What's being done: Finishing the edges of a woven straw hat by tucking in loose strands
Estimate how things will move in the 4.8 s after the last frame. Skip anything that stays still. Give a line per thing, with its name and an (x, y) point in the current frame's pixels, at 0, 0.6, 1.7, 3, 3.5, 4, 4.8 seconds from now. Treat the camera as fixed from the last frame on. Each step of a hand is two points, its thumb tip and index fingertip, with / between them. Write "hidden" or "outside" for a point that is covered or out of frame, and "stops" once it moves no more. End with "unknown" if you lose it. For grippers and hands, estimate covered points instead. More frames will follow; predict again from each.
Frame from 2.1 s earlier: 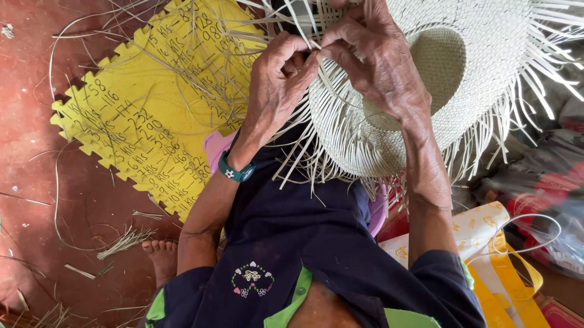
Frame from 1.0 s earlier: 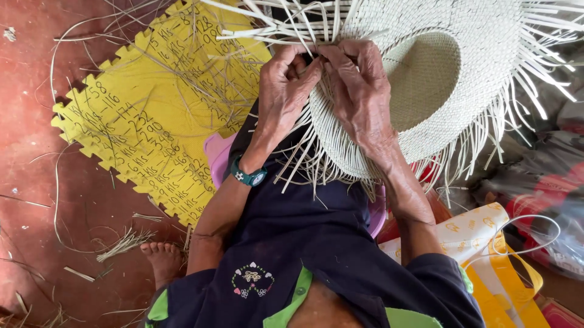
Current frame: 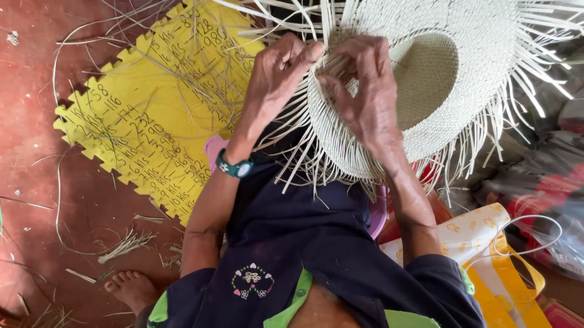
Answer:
left hand: (316, 56)/(301, 67) (297, 72)/(291, 71) (294, 61)/(292, 57) (307, 74)/(305, 75) (309, 73)/(305, 75) (310, 69)/(304, 73) (312, 69)/(307, 69)
right hand: (317, 69)/(336, 45) (310, 71)/(319, 49) (311, 69)/(313, 50) (311, 79)/(322, 80) (322, 58)/(329, 61) (337, 70)/(334, 47) (325, 75)/(312, 64)

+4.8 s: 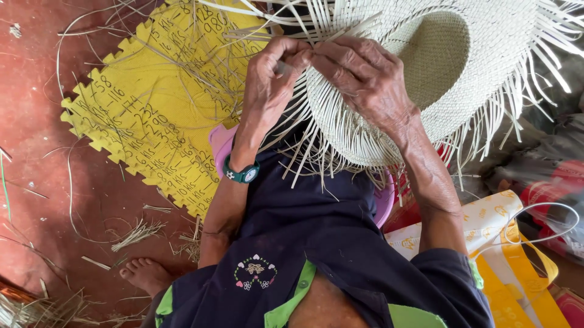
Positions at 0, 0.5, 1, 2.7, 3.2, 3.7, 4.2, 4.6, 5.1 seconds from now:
left hand: (313, 60)/(309, 60) (316, 58)/(311, 56) (313, 59)/(308, 56) (320, 62)/(319, 60) (319, 61)/(316, 46) (320, 58)/(313, 63) (319, 61)/(313, 44) (319, 64)/(315, 52) (312, 59)/(302, 59)
right hand: (327, 66)/(313, 55) (319, 37)/(320, 28) (312, 57)/(316, 43) unknown

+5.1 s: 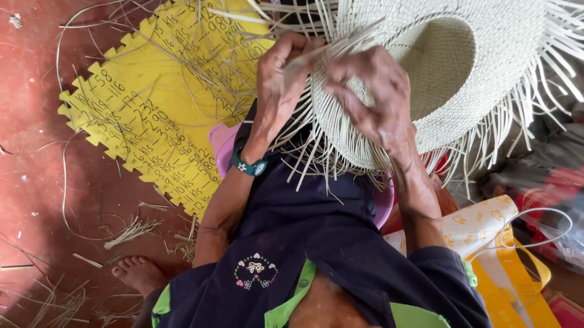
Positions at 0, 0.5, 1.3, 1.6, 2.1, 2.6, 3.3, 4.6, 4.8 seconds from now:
left hand: (319, 59)/(310, 59) (317, 62)/(309, 61) (300, 75)/(300, 70) (303, 75)/(302, 73) (307, 73)/(303, 77) (309, 72)/(306, 73) (314, 71)/(305, 72) (303, 67)/(304, 64) (305, 70)/(303, 68)
right hand: (323, 87)/(330, 76) (319, 72)/(321, 49) (305, 85)/(320, 85) (322, 68)/(326, 69) (325, 56)/(326, 57) (324, 65)/(321, 63) (321, 62)/(322, 61) (310, 56)/(314, 40) (310, 60)/(311, 57)

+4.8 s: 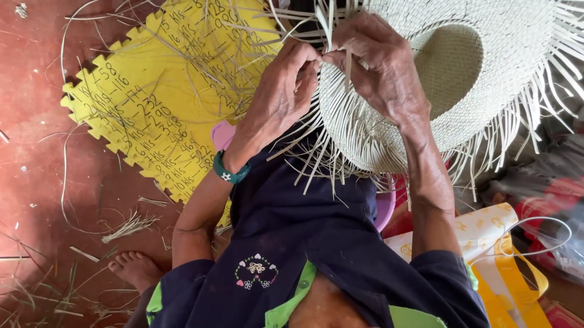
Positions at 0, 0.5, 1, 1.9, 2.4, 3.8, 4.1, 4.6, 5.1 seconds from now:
left hand: (318, 65)/(317, 63) (326, 63)/(326, 67) (329, 60)/(326, 64) (330, 60)/(323, 64) (329, 58)/(328, 49) (330, 60)/(325, 58) (333, 55)/(314, 62) (335, 57)/(313, 59) (311, 61)/(310, 63)
right hand: (324, 56)/(325, 52) (333, 72)/(324, 67) (341, 39)/(340, 39) (327, 22)/(328, 18) (342, 53)/(335, 45) (338, 63)/(335, 41) (340, 64)/(342, 63) (325, 91)/(334, 84) (315, 81)/(328, 82)

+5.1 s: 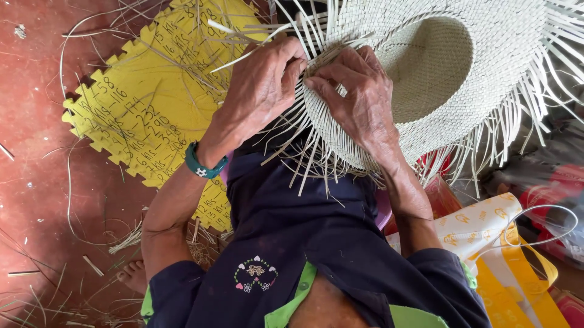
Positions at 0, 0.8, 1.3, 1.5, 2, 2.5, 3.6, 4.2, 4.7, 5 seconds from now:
left hand: (298, 62)/(296, 64) (303, 64)/(302, 65) (310, 64)/(298, 68) (310, 63)/(301, 64) (305, 62)/(301, 61) (312, 61)/(305, 63) (319, 59)/(313, 61) (317, 55)/(319, 46) (326, 60)/(317, 64) (324, 59)/(317, 41)
right hand: (303, 82)/(316, 82) (314, 64)/(320, 66) (348, 28)/(356, 32) (342, 50)/(340, 32) (310, 56)/(316, 61) (318, 30)/(312, 30) (319, 27)/(315, 27) (328, 55)/(326, 43) (329, 82)/(322, 71) (330, 77)/(322, 68)

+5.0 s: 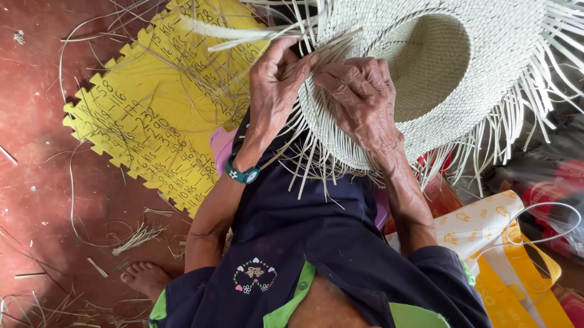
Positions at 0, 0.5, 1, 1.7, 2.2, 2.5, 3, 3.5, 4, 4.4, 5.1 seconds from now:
woven straw hat: (423, 60) (420, 62) (418, 61) (416, 65) (416, 64) (415, 66) (408, 66) (411, 62) (413, 64) (410, 62) (399, 69)
left hand: (317, 62)/(309, 45) (311, 74)/(302, 55) (307, 54)/(297, 62) (288, 59)/(289, 48) (294, 67)/(302, 34) (290, 66)/(301, 47) (275, 66)/(271, 69) (173, 101)/(168, 104) (277, 58)/(276, 56) (297, 64)/(290, 67) (297, 73)/(285, 70)
right hand: (323, 80)/(314, 72) (315, 68)/(309, 44) (305, 75)/(318, 45) (308, 69)/(312, 46) (310, 67)/(313, 47) (309, 69)/(312, 49) (306, 68)/(308, 48) (306, 66)/(309, 47) (304, 68)/(304, 50) (301, 69)/(300, 52) (273, 81)/(289, 79)

